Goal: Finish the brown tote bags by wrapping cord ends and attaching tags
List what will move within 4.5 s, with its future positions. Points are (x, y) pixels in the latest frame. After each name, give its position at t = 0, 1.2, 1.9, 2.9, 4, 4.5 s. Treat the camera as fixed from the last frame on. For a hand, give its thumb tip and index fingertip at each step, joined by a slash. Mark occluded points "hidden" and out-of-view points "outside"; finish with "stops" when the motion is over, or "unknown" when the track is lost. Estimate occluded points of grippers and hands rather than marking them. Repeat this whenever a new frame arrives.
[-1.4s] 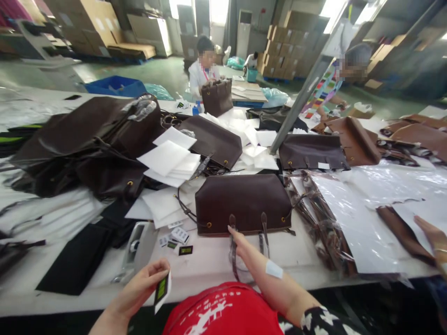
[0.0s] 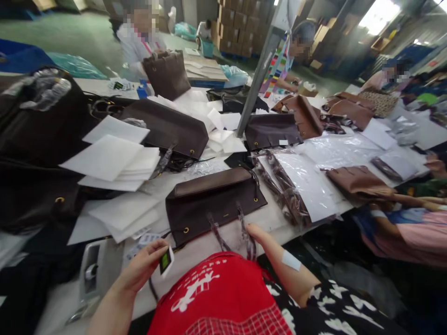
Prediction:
black, green and white hang tag: (166, 262) (233, 226) (238, 219) stops
left hand: (169, 248)/(168, 248) (238, 213)/(236, 214) (241, 202)/(241, 206) (243, 202)/(242, 206) (243, 201)/(244, 205) (241, 208)/(240, 215)
right hand: (242, 224)/(244, 227) (249, 203)/(247, 203) (242, 202)/(241, 206) stops

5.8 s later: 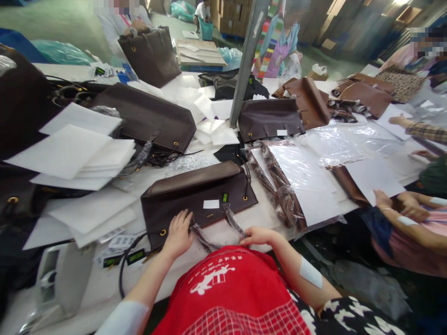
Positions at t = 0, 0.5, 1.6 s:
left hand: (191, 232)/(193, 214) (174, 238)/(171, 221) (170, 234)/(169, 229)
right hand: (242, 244)/(241, 245) (236, 198)/(232, 202) (227, 236)/(230, 227)

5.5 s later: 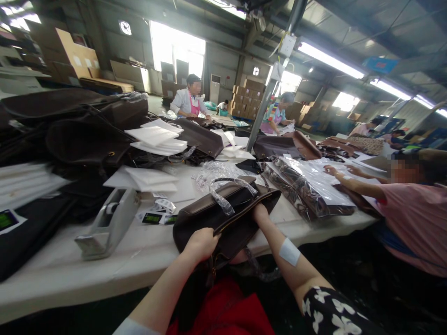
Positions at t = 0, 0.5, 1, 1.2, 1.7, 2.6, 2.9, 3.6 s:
dark brown tote bag: (223, 221) (224, 222) (225, 225) (224, 223) (225, 226) (234, 221) (231, 230) (229, 221)
left hand: (220, 235)/(216, 241) (221, 235)/(216, 242) (220, 233)/(216, 240) (218, 233)/(217, 240) (217, 233)/(218, 232) (222, 211)/(216, 214) (218, 227)/(211, 235) (218, 235)/(213, 239)

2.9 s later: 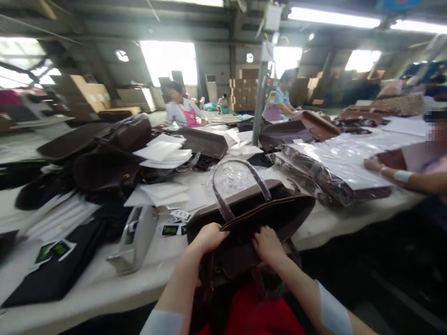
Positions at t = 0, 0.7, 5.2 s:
dark brown tote bag: (244, 231) (240, 223) (238, 225)
left hand: (229, 230)/(225, 239) (230, 240)/(227, 243) (234, 242)/(232, 249)
right hand: (254, 238)/(254, 236) (247, 250)/(246, 247) (252, 168)/(253, 169)

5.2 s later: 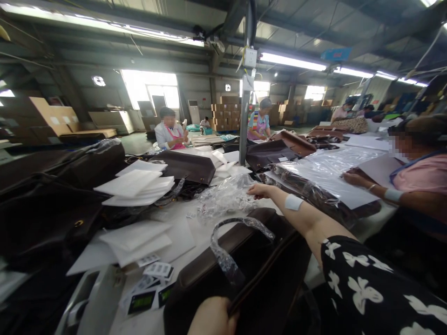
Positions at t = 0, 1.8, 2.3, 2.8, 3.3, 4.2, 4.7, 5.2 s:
dark brown tote bag: (241, 279) (253, 299) (255, 295) (253, 299) (246, 289) (250, 297) stops
small white packet: (250, 194) (265, 256) (261, 256) hidden hidden hidden hidden hidden
left hand: (240, 313)/(238, 324) (255, 297)/(249, 310) (260, 291)/(254, 304) (255, 291)/(249, 304) (255, 294)/(250, 310) (252, 298)/(247, 311) (255, 299)/(249, 312) (255, 302)/(250, 314)
right hand: (246, 194)/(248, 195) (265, 255)/(263, 259) (254, 254)/(254, 255) unknown

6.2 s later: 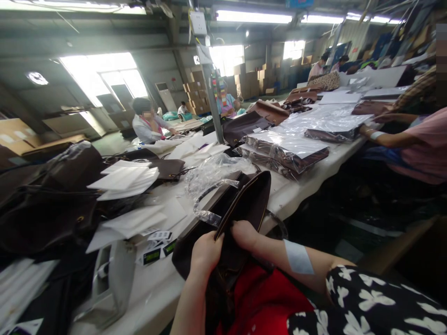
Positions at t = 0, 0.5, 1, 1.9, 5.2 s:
dark brown tote bag: (225, 233) (218, 236) (214, 245) (212, 246) (226, 229)
left hand: (222, 234)/(223, 240) (210, 250)/(211, 258) (207, 255)/(208, 261) (205, 245)/(204, 256) outside
right hand: (234, 231)/(234, 234) (246, 224)/(244, 224) (181, 161)/(183, 164) (241, 188)/(242, 192) (222, 255)/(217, 244)

